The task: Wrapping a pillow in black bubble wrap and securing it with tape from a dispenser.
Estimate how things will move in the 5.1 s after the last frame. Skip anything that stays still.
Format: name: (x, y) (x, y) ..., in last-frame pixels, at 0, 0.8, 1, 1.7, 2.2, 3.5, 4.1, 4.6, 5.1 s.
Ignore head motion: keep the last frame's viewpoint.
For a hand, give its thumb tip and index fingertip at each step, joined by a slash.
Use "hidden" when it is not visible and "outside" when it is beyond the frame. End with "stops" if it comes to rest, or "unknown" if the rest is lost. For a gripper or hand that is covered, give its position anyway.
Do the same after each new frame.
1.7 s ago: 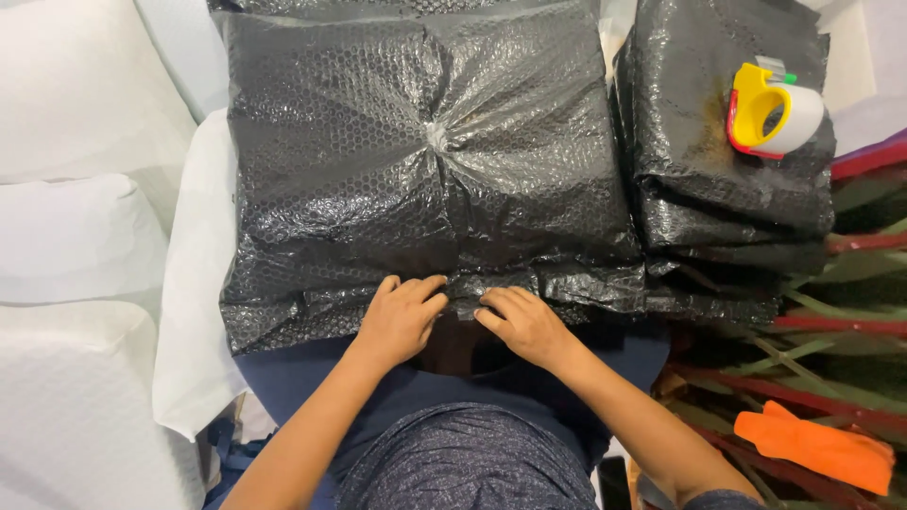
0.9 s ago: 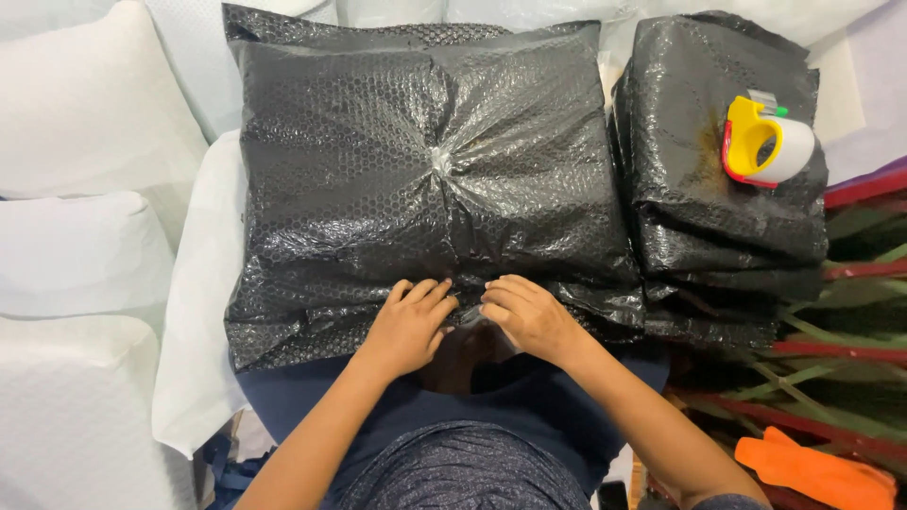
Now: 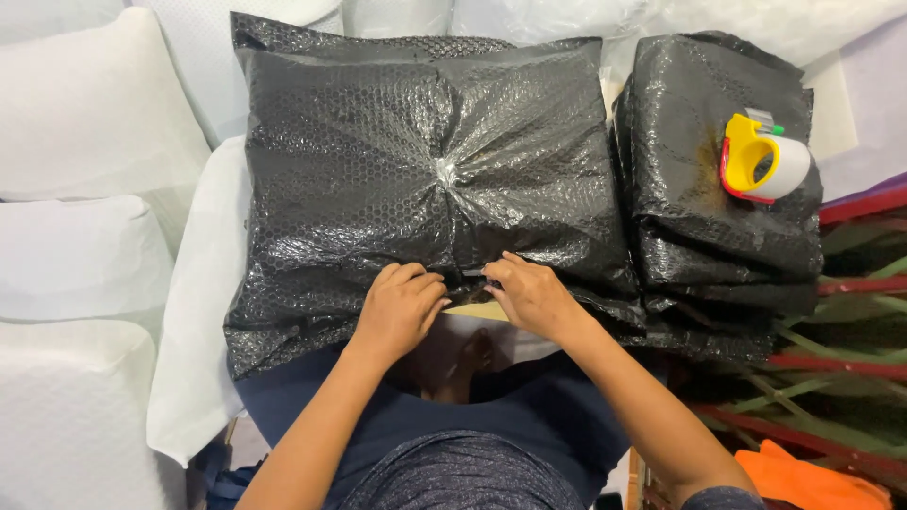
left hand: (447, 298)/(442, 292) (452, 301)/(447, 296) (451, 293)/(451, 285) (447, 281)/(455, 267) (452, 280)/(451, 263) (446, 263)/(444, 246) (445, 261)/(441, 250) (443, 255)/(440, 247) (440, 254)/(435, 251)
right hand: (489, 283)/(486, 269) (482, 276)/(479, 269) (491, 269)/(489, 253) (488, 259)/(486, 241) (489, 262)/(487, 241) (491, 253)/(490, 236) (481, 243)/(487, 230) (485, 242)/(486, 219) (488, 243)/(490, 209)

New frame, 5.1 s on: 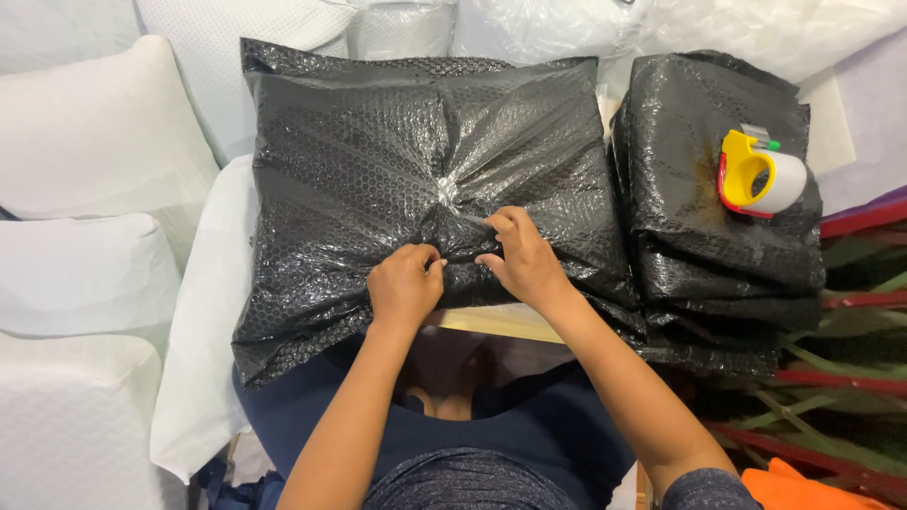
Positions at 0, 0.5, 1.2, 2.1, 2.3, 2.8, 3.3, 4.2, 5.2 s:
strip of clear tape: (472, 220) (450, 281) (446, 269) (437, 268) (436, 266) (438, 264) (433, 274) (438, 265) (495, 277)
right hand: (486, 255)/(488, 222) (465, 291)/(468, 289) (471, 268)/(472, 264) (470, 264)/(468, 262) (470, 262)/(469, 261) (466, 258)/(472, 257) (464, 278)/(468, 272) (457, 303)/(453, 263) (577, 309)/(575, 282)

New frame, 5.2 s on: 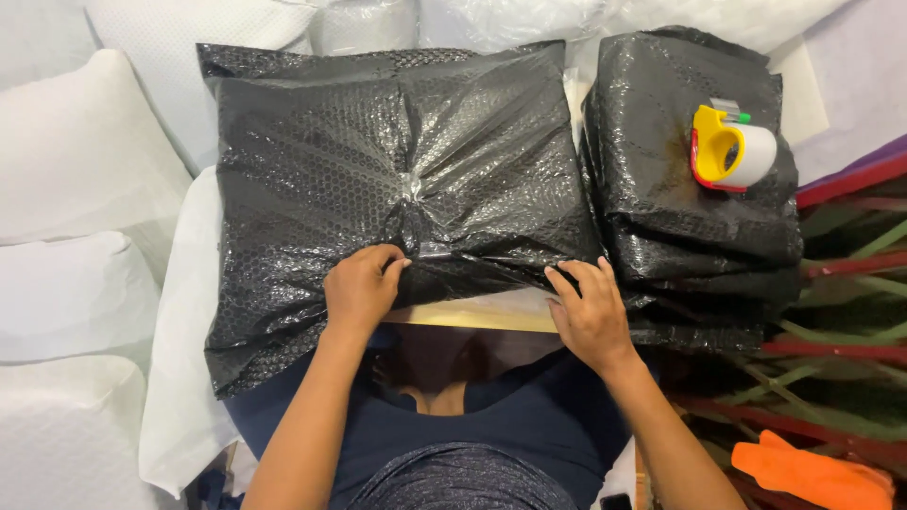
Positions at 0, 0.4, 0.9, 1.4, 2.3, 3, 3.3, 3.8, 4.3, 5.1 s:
pillow wrapped in black bubble wrap: (404, 195) (412, 199) (425, 204) (408, 205) (400, 206) (407, 215) (420, 205) (419, 189) stops
yellow and red tape dispenser: (731, 147) (731, 147) (731, 147) (731, 147) (731, 147) (731, 147) (676, 138) (676, 138) (491, 297) (456, 373)
left hand: (403, 264)/(401, 261) (385, 271)/(379, 267) (458, 288)/(457, 246) (413, 301)/(418, 274) (524, 308)/(503, 291) (531, 306)/(505, 286) (549, 349)/(525, 292) (516, 299)/(515, 272) (436, 277)/(454, 245) (444, 339)/(458, 324)
right hand: (551, 294)/(546, 267) (592, 289)/(592, 281) (591, 260)/(593, 258) (548, 343)/(562, 315) (541, 277)/(557, 285) (617, 264)/(639, 252) (662, 165)/(717, 156) (664, 181)/(706, 165) (516, 370)/(546, 306) (469, 326)/(478, 329)

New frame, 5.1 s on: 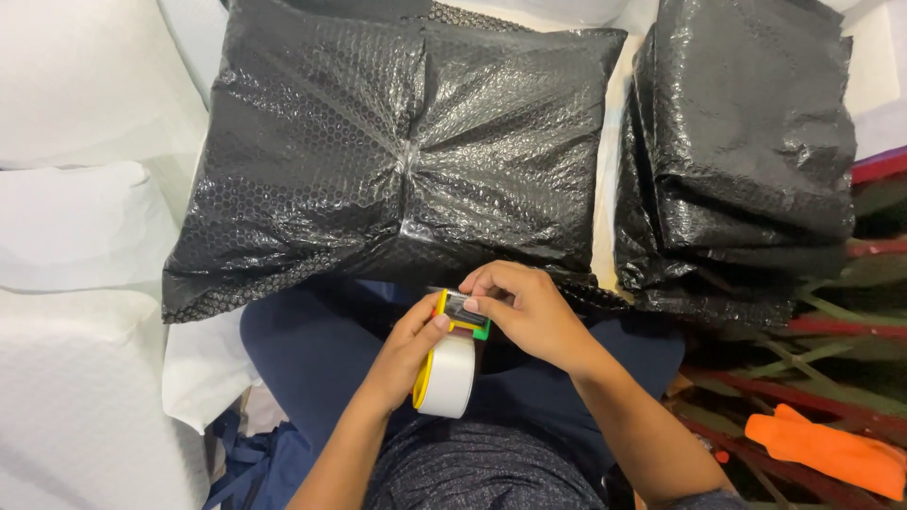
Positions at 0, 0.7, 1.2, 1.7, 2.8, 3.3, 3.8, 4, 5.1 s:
yellow and red tape dispenser: (451, 354) (435, 352) (437, 352) (435, 353) (424, 345) (422, 347) (421, 349) (420, 349) (409, 331)
left hand: (443, 316)/(462, 299) (439, 319)/(458, 300) (440, 320)/(462, 303) (435, 323)/(458, 304) (435, 308)/(457, 300) (434, 315)/(447, 311) (435, 321)/(443, 310) (433, 323)/(442, 311) (395, 297)/(425, 286)
right hand: (470, 304)/(479, 308) (473, 301)/(483, 310) (474, 298)/(480, 308) (476, 297)/(482, 306) (466, 294)/(472, 298) (479, 275)/(456, 302) (458, 302)/(458, 306) (457, 304)/(457, 308) (448, 321)/(446, 325)

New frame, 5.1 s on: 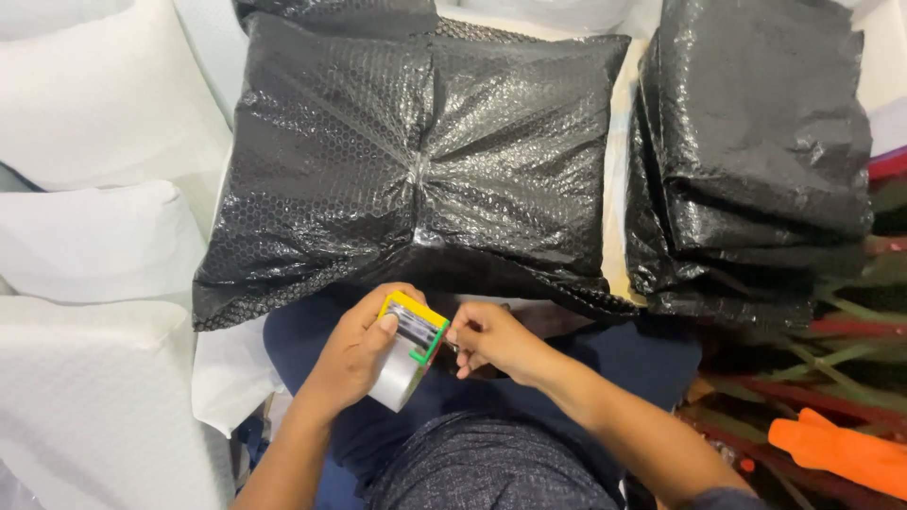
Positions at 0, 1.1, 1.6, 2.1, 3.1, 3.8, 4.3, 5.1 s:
yellow and red tape dispenser: (405, 348) (572, 266) (813, 127) (850, 143) stops
strip of clear tape: hidden (674, 262) (895, 144) (788, 197) (488, 342) (446, 356) (463, 341) (643, 268)
left hand: (398, 314)/(428, 302) (511, 299)/(506, 244) (320, 371)/(301, 346) (386, 341)/(376, 311) (483, 341)/(470, 333) (449, 340)/(447, 295) (456, 348)/(463, 336) (554, 290)/(542, 242)
right hand: (453, 335)/(451, 339) (667, 273)/(652, 270) (890, 140)/(876, 133) outside/(901, 164) (524, 372)/(500, 324) (474, 345)/(452, 355) (474, 345)/(478, 345) (598, 270)/(640, 260)

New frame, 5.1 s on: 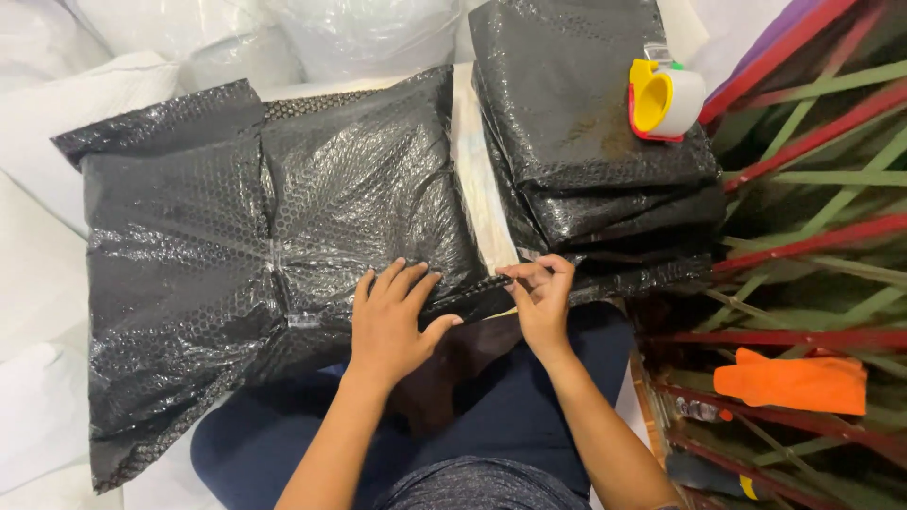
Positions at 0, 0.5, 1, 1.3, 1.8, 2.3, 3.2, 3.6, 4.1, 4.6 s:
strip of clear tape: (546, 269) (504, 261) (510, 256) (504, 256) (505, 275) (504, 255) (517, 268) (511, 271) stops
left hand: (458, 318)/(436, 275) (432, 297)/(426, 291) (433, 292)/(428, 288) (467, 287)/(431, 268) (458, 283)/(432, 269) (458, 281)/(429, 269) (464, 289)/(464, 260) (467, 271)/(461, 255) (468, 267)/(466, 263) (461, 259)/(459, 256)
right hand: (507, 282)/(540, 262) (474, 268)/(499, 253) (484, 260)/(508, 247) (475, 263)/(498, 249) (483, 278)/(506, 268) (471, 269)/(504, 245) (486, 278)/(515, 257) stops

